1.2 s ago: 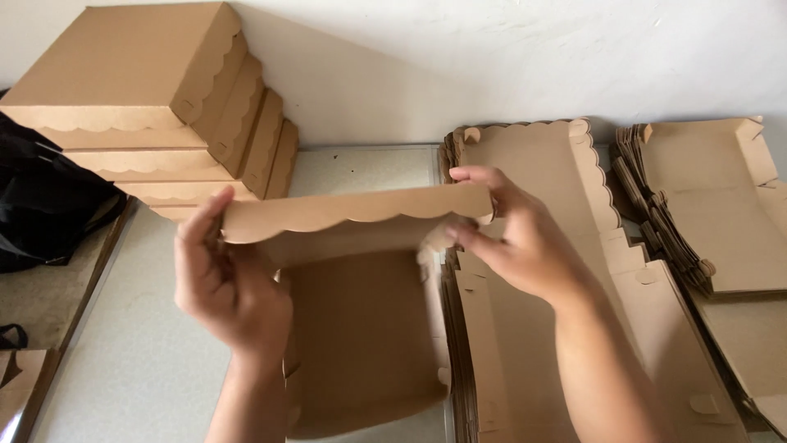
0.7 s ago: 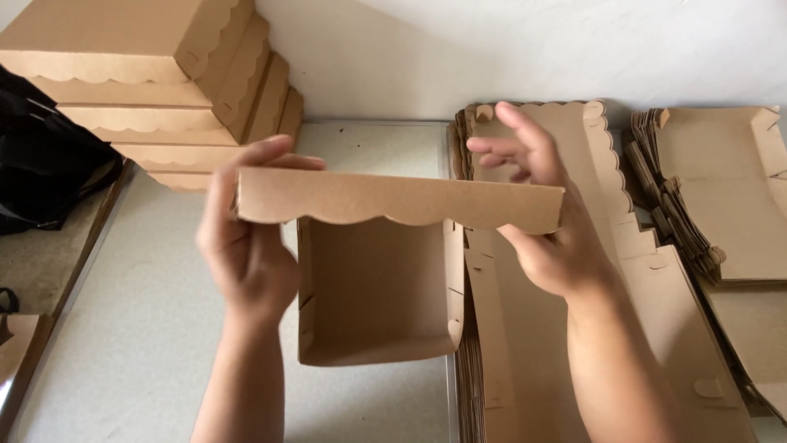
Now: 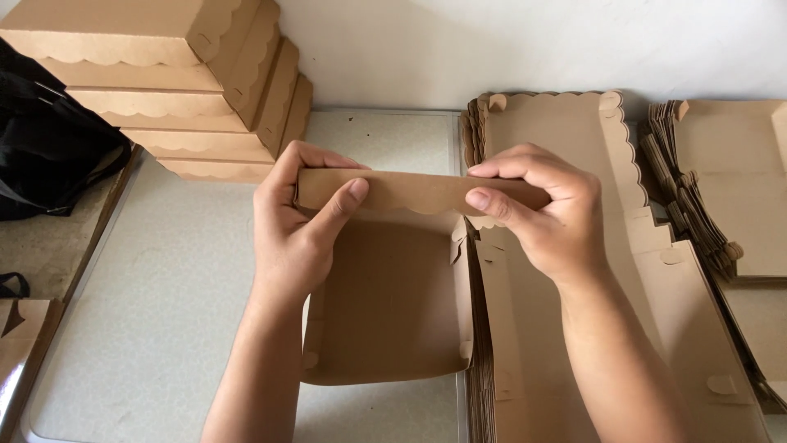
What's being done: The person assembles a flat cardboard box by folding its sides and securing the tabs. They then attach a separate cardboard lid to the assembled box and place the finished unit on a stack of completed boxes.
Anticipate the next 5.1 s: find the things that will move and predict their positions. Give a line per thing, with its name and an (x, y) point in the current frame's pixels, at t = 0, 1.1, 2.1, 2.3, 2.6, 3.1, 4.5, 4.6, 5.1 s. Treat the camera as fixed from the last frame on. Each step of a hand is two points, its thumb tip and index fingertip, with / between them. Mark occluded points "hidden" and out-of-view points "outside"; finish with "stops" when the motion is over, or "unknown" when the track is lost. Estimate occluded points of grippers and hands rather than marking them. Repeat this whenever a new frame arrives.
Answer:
brown cardboard box with scalloped lid: (396, 271) (396, 271) (393, 273) (392, 271) (387, 231) (384, 253) (387, 222) (384, 200) (383, 176)
left hand: (363, 180)/(349, 175) (359, 182)/(351, 181) (348, 234)/(327, 222) (343, 214)/(321, 205) (314, 182)/(298, 170) (324, 203)/(311, 186) (342, 248)/(313, 209) (333, 228)/(314, 201) (321, 209)/(310, 196)
right hand: (471, 194)/(477, 177) (475, 224)/(478, 169) (472, 225)/(457, 203) (442, 224)/(449, 181) (446, 190)/(464, 160) (440, 251)/(452, 192) (428, 248)/(442, 186) (432, 229)/(450, 173) (440, 201)/(460, 168)

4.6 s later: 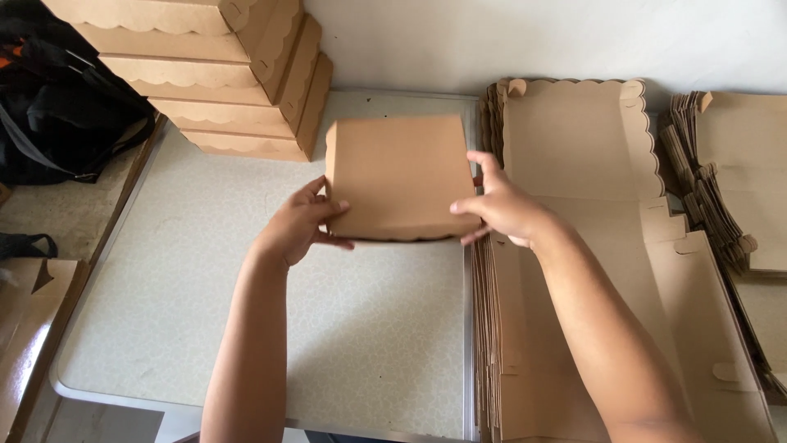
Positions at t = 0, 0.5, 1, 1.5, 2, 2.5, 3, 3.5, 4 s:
brown cardboard box with scalloped lid: (401, 178) (400, 156) (397, 155) (402, 146) (392, 147) (406, 155) (238, 7) outside outside
left hand: (351, 202)/(332, 177) (339, 185)/(327, 173) (334, 187)/(318, 174) (350, 188)/(340, 165) (329, 184)/(330, 174) (320, 176)/(330, 182) (335, 179)/(340, 197) (324, 173)/(337, 193) (331, 174)/(344, 193)
right hand: (448, 208)/(467, 155) (455, 183)/(476, 152) (446, 192)/(468, 161) (450, 189)/(466, 176) (463, 165)/(466, 180) (460, 151)/(486, 126) outside outside outside

